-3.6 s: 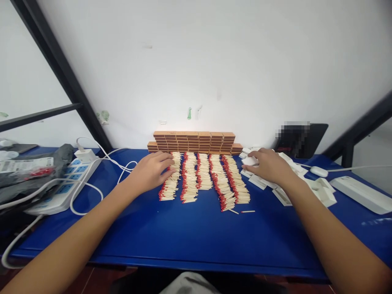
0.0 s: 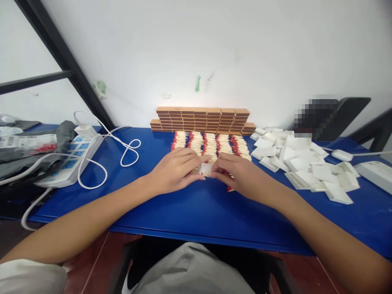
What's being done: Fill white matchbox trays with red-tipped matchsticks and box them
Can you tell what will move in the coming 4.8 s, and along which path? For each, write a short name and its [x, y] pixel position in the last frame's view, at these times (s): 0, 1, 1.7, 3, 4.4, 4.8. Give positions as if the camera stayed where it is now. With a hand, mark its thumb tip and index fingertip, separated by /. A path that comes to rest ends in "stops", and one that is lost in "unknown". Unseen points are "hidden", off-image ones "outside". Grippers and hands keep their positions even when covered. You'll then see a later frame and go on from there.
white matchbox tray: [207, 170] [196, 149] [197, 151] [198, 153] [206, 163] [206, 164]
small bunch of red-tipped matchsticks: hidden hidden [194, 179] [195, 179] [206, 163] [207, 165]
left hand: [206, 178]/[212, 158] [194, 157]/[195, 139] [196, 159]/[198, 142] [196, 160]/[198, 143] [203, 172]/[206, 153] [202, 173]/[205, 154]
right hand: [213, 174]/[215, 177] [199, 182]/[200, 181] [201, 179]/[202, 181] [200, 179]/[202, 182] [213, 163]/[214, 165] [212, 164]/[211, 166]

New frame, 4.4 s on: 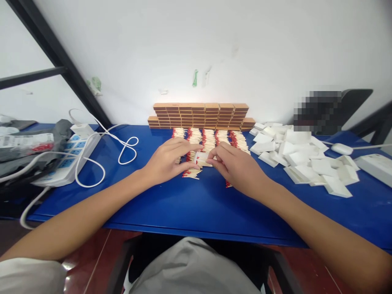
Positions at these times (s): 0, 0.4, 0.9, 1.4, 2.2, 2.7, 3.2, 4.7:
white matchbox tray: [203, 159] [204, 160] [199, 153] [199, 153] [196, 149] [196, 150] [197, 151] [204, 160]
small bunch of red-tipped matchsticks: hidden hidden hidden hidden hidden [191, 178] [193, 181] [204, 159]
left hand: [200, 169]/[203, 149] [200, 169]/[203, 151] [194, 161]/[195, 144] [194, 162]/[195, 144] [195, 158]/[192, 141] [195, 159]/[193, 142] [195, 159]/[194, 143] [200, 168]/[200, 150]
right hand: [211, 159]/[212, 162] [210, 160]/[209, 162] [202, 174]/[201, 175] [206, 164]/[208, 167] [202, 173]/[201, 173] [199, 177]/[199, 178] [200, 176]/[201, 179] [211, 158]/[212, 160]

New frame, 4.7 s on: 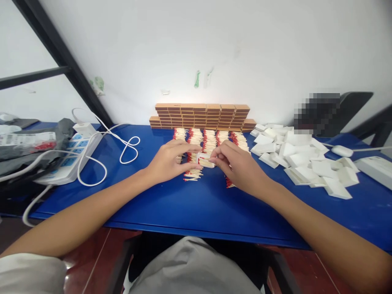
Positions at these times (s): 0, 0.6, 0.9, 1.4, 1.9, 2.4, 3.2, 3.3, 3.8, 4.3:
white matchbox tray: [205, 160] [208, 162] [207, 161] [206, 160] [200, 151] [200, 152] [200, 154] [200, 154] [206, 159] [208, 161]
small bunch of red-tipped matchsticks: hidden hidden hidden [191, 179] [191, 182] [191, 181] [192, 184] [192, 184] [207, 158] [208, 160]
left hand: [201, 168]/[201, 150] [204, 172]/[204, 151] [203, 171]/[203, 151] [204, 168]/[202, 150] [198, 157]/[194, 142] [199, 159]/[196, 144] [198, 160]/[196, 145] [198, 161]/[196, 145] [203, 167]/[201, 149] [206, 170]/[204, 151]
right hand: [212, 158]/[214, 161] [210, 159]/[211, 160] [211, 161]/[213, 162] [214, 157]/[214, 159] [197, 181]/[198, 183] [197, 180]/[198, 181] [196, 182]/[199, 184] [197, 182]/[200, 184] [215, 157]/[217, 158] [213, 161]/[215, 163]

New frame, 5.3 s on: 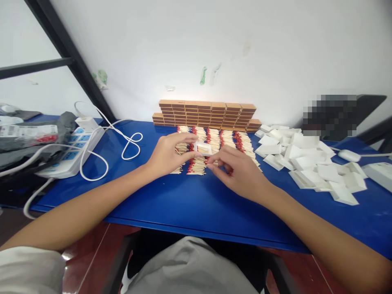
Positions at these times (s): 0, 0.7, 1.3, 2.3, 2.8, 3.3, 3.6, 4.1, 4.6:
white matchbox tray: [203, 149] [203, 151] [203, 152] [210, 157] [210, 158] [211, 158] [211, 161] [211, 163] [211, 159]
small bunch of red-tipped matchsticks: hidden [195, 179] [195, 182] [211, 156] [210, 157] [211, 158] [211, 159] [211, 163] [211, 158]
left hand: [203, 156]/[199, 139] [202, 157]/[199, 141] [203, 159]/[200, 142] [207, 165]/[206, 147] [208, 167]/[207, 149] [208, 168]/[208, 150] [209, 169]/[209, 150] [209, 172]/[210, 154] [209, 169]/[209, 151]
right hand: [212, 164]/[210, 166] [204, 179]/[205, 181] [202, 180]/[204, 183] [219, 158]/[220, 161] [214, 159]/[213, 161] [217, 161]/[216, 164] [215, 162]/[216, 162] [214, 165]/[214, 168] [216, 161]/[218, 163]

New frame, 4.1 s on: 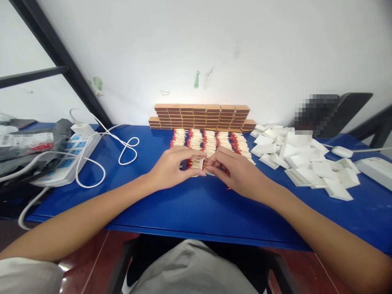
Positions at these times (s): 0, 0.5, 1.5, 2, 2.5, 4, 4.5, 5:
white matchbox tray: [208, 166] [208, 161] [203, 154] [200, 150] [201, 152] [207, 157] [201, 151] [200, 151]
small bunch of red-tipped matchsticks: hidden hidden hidden [191, 179] [191, 183] [207, 157] hidden hidden
left hand: [206, 175]/[206, 157] [206, 171]/[205, 153] [202, 159]/[197, 144] [198, 156]/[193, 141] [199, 158]/[195, 143] [203, 163]/[200, 148] [199, 157]/[195, 142] [199, 156]/[194, 142]
right hand: [210, 167]/[210, 170] [212, 163]/[214, 165] [212, 162]/[209, 164] [201, 179]/[199, 182] [199, 181]/[201, 184] [213, 160]/[212, 161] [201, 178]/[200, 180] [205, 177]/[204, 180]

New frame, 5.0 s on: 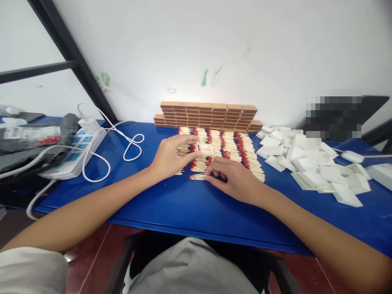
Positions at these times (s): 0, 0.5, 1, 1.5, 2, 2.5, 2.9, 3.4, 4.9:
white matchbox tray: [205, 149] [206, 150] [212, 157] [212, 157] [205, 147] [206, 149] [206, 150] [207, 150] [207, 154]
small bunch of red-tipped matchsticks: [198, 177] [202, 174] [213, 156] [213, 155] hidden hidden hidden hidden hidden
left hand: [204, 155]/[199, 140] [204, 155]/[200, 140] [208, 165]/[207, 147] [208, 165]/[207, 147] [202, 153]/[198, 138] [204, 156]/[200, 139] [205, 156]/[201, 141] [205, 157]/[201, 141] [206, 159]/[203, 144]
right hand: [209, 176]/[207, 179] [210, 174]/[210, 177] [220, 157]/[221, 160] [221, 159]/[219, 159] [206, 177]/[205, 179] [206, 180]/[208, 183] [202, 183]/[202, 185] [203, 183]/[204, 186] [205, 183]/[208, 186]

